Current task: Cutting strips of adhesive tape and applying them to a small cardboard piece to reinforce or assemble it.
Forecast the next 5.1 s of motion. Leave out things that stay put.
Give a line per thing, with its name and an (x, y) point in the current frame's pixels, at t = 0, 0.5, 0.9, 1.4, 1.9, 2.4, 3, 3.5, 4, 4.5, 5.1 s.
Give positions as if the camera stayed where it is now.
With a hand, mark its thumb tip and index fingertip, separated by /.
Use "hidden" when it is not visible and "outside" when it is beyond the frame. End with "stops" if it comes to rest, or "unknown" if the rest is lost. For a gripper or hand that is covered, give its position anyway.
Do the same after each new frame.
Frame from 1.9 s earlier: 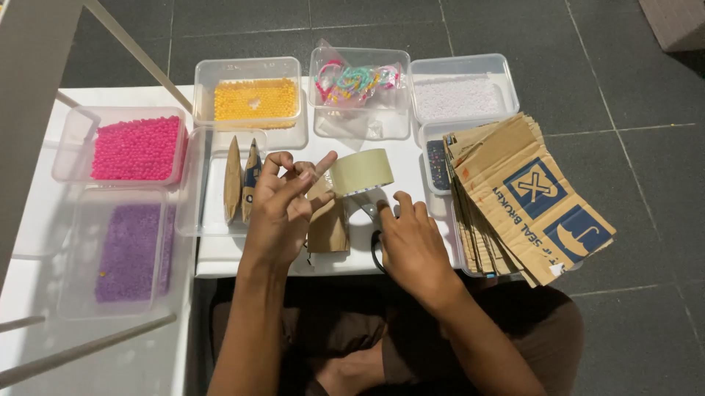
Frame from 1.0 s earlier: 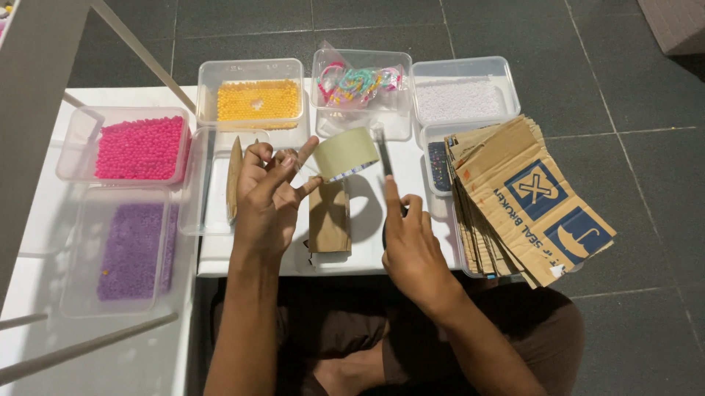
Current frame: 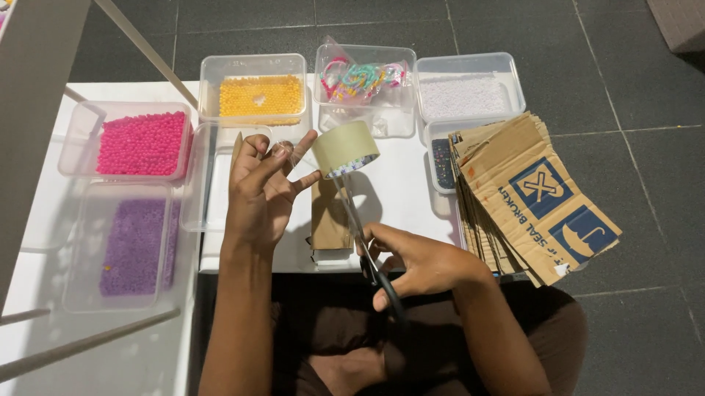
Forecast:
roll of clear adhesive tape: (346, 150) (358, 151) (373, 151) (381, 154) (386, 153) (381, 154) (382, 157) stops
black-handled scissors: (365, 251) (368, 258) (369, 241) (372, 237) (373, 232) (371, 229) (370, 221) (371, 223) (373, 219) (381, 215) (381, 222)
cut strip of clear tape: hidden hidden hidden hidden hidden hidden hidden (333, 169) (320, 176) (336, 186) (356, 198)
left hand: (284, 148)/(260, 148) (288, 149)/(269, 148) (298, 153)/(278, 149) (300, 157)/(282, 149) (301, 155)/(286, 148) (305, 154)/(290, 147) (316, 149)/(305, 143) (314, 154)/(305, 146) (316, 167)/(294, 158) (327, 187)/(311, 173) (318, 189)/(330, 175)
right hand: (373, 307)/(356, 254) (381, 312)/(355, 260) (381, 287)/(353, 231) (381, 284)/(354, 231) (379, 275)/(358, 229) (377, 259)/(362, 226) (374, 241)/(361, 221) (364, 248)/(364, 222) (367, 245)/(379, 214) (382, 243)/(390, 225) (363, 226)/(373, 202)

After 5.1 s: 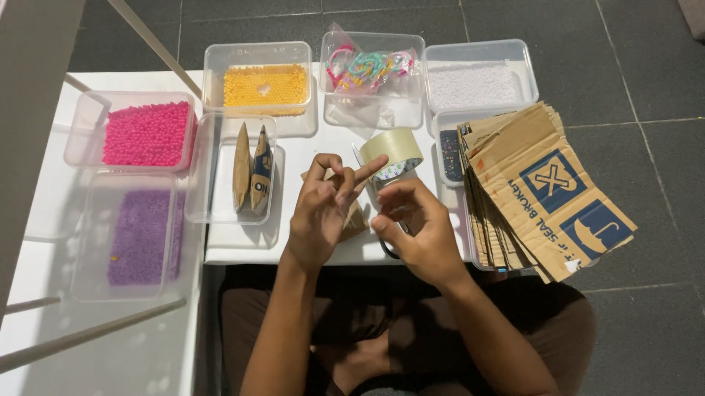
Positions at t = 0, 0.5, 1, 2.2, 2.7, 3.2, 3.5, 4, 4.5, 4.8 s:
small folded cardboard piece: (350, 215) (350, 215) (350, 215) (350, 215) (350, 215) (345, 198) (335, 199) (312, 205) (311, 211) (312, 214)
cut strip of clear tape: (361, 192) (365, 195) (356, 196) (351, 193) (352, 192) (375, 200) (370, 211) (370, 215) (363, 222) (359, 223)
left hand: (323, 184)/(335, 170) (350, 191)/(339, 169) (334, 194)/(331, 158) (328, 186)/(332, 134) (324, 175)/(323, 134) (347, 205)/(326, 156) (342, 210)/(314, 155) (337, 218)/(303, 193) (339, 227)/(306, 200) (341, 230)/(308, 204)
right hand: (369, 221)/(379, 196) (384, 196)/(386, 200) (380, 199)/(382, 202) (375, 196)/(377, 198) (377, 199)/(379, 197) (386, 194)/(397, 195) (382, 194)/(397, 200) (379, 197)/(388, 206) (369, 204)/(379, 212) (367, 204)/(377, 214)

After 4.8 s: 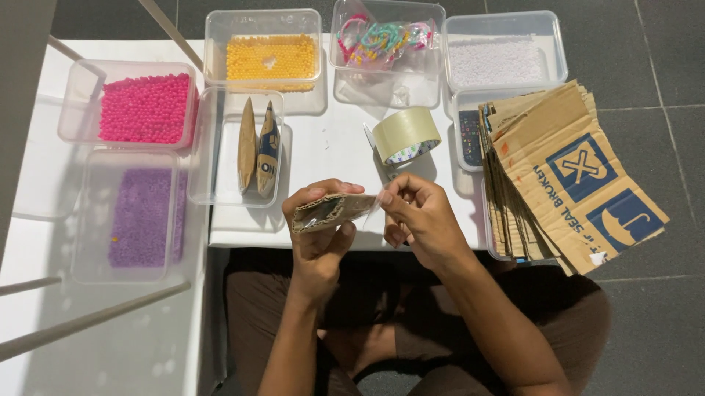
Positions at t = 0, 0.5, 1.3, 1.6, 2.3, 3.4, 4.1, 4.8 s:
small folded cardboard piece: (334, 210) (334, 212) (324, 209) (320, 210) (324, 220) (310, 223) (319, 212) (330, 200)
left hand: (351, 220)/(318, 192) (355, 223)/(321, 196) (373, 221)/(279, 183) (365, 211)/(263, 183) (370, 222)/(269, 192) (314, 214)/(244, 195) (317, 201)/(264, 188) (352, 198)/(278, 175)
right hand: (379, 192)/(388, 202) (377, 192)/(386, 204) (371, 195)/(382, 207) (369, 198)/(381, 208) (361, 210)/(379, 211) (359, 223)/(374, 200) (355, 214)/(379, 199) (358, 224)/(387, 172)

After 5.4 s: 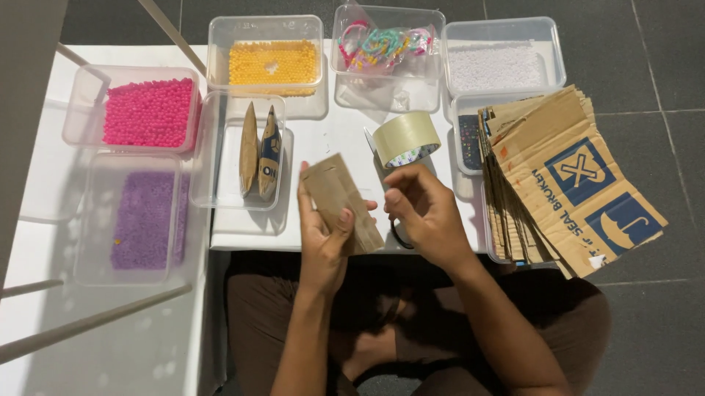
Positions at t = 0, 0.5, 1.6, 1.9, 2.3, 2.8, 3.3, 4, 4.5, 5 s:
small folded cardboard piece: (342, 205) (362, 213) (362, 217) (362, 211) (346, 193) (336, 192) (340, 195) (360, 203) (367, 213) (375, 220)
left hand: (349, 204)/(306, 161) (363, 217)/(330, 170) (354, 221)/(343, 161) (362, 217)/(338, 156) (354, 197)/(308, 155) (342, 201)/(297, 161) (355, 204)/(331, 171) (379, 214)/(353, 175) (385, 226)/(362, 182) (391, 233)/(373, 187)
right hand: (388, 190)/(387, 180) (383, 189)/(384, 209) (386, 206)/(381, 196) (384, 193)/(388, 187) (351, 221)/(373, 168) (350, 216)/(354, 171) (363, 207)/(356, 175) (378, 197)/(367, 190) (380, 201)/(379, 228) (405, 180)/(370, 178)

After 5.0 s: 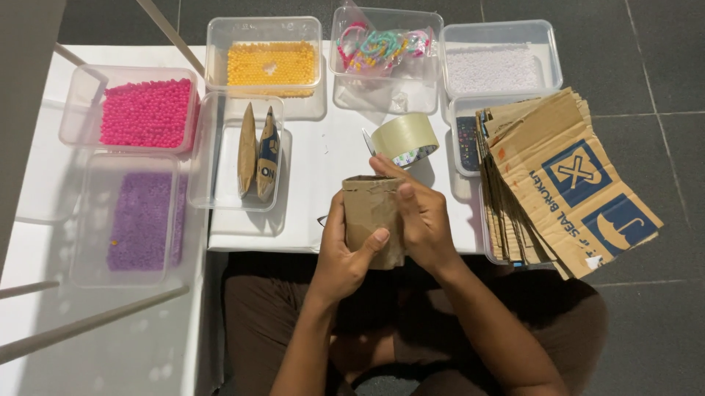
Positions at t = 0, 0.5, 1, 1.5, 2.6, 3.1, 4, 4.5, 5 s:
roll of clear adhesive tape: (404, 140) (404, 140) (404, 140) (404, 140) (404, 140) (405, 153) (382, 167) stops
small folded cardboard piece: (372, 220) (341, 203) (327, 193) (326, 189) (333, 200) (343, 207) stops
left hand: (388, 233)/(370, 187) (364, 211)/(336, 169) (340, 194)/(314, 162) (346, 194)/(315, 157) (344, 174)/(317, 160) (358, 172)/(344, 142) (365, 174)/(353, 158) (362, 179)/(354, 163) (362, 180)/(351, 163)
right hand: (402, 180)/(367, 178) (411, 189)/(389, 188) (379, 210)/(387, 242) (368, 205)/(376, 239) (404, 171)/(401, 155) (409, 177)/(417, 157) (388, 198)/(412, 172) (393, 199)/(410, 180) (388, 195)/(398, 186)

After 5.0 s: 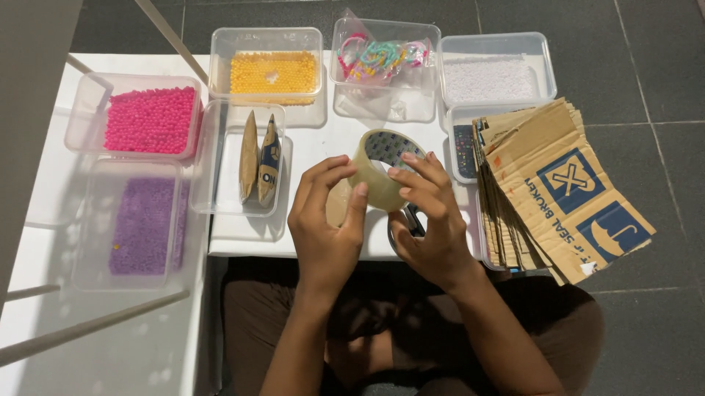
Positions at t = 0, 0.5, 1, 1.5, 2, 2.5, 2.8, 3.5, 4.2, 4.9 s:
roll of clear adhesive tape: (388, 169) (373, 179) (387, 177) (392, 174) (396, 170) (400, 171) (403, 172) (408, 170) (372, 138) (364, 126)
black-handled scissors: (404, 216) (404, 216) (404, 216) (404, 216) (404, 216) (404, 216) (404, 216) (404, 216) (404, 216) (399, 197)
left hand: (365, 184)/(354, 167) (334, 170)/(338, 176) (340, 170)/(348, 183) (345, 179)/(348, 189) (348, 185)/(350, 198) (346, 189)/(354, 202) (350, 188)/(353, 199) (351, 183)/(355, 192) (311, 159)/(321, 164) (298, 151)/(310, 153)
right hand: (390, 199)/(400, 189) (362, 211)/(384, 184) (368, 219)/(414, 136) (377, 211)/(417, 135) (377, 209)/(423, 133) (381, 209)/(425, 135) (385, 207)/(425, 136) (392, 196)/(433, 133) (404, 192)/(414, 171) (411, 227)/(405, 185)

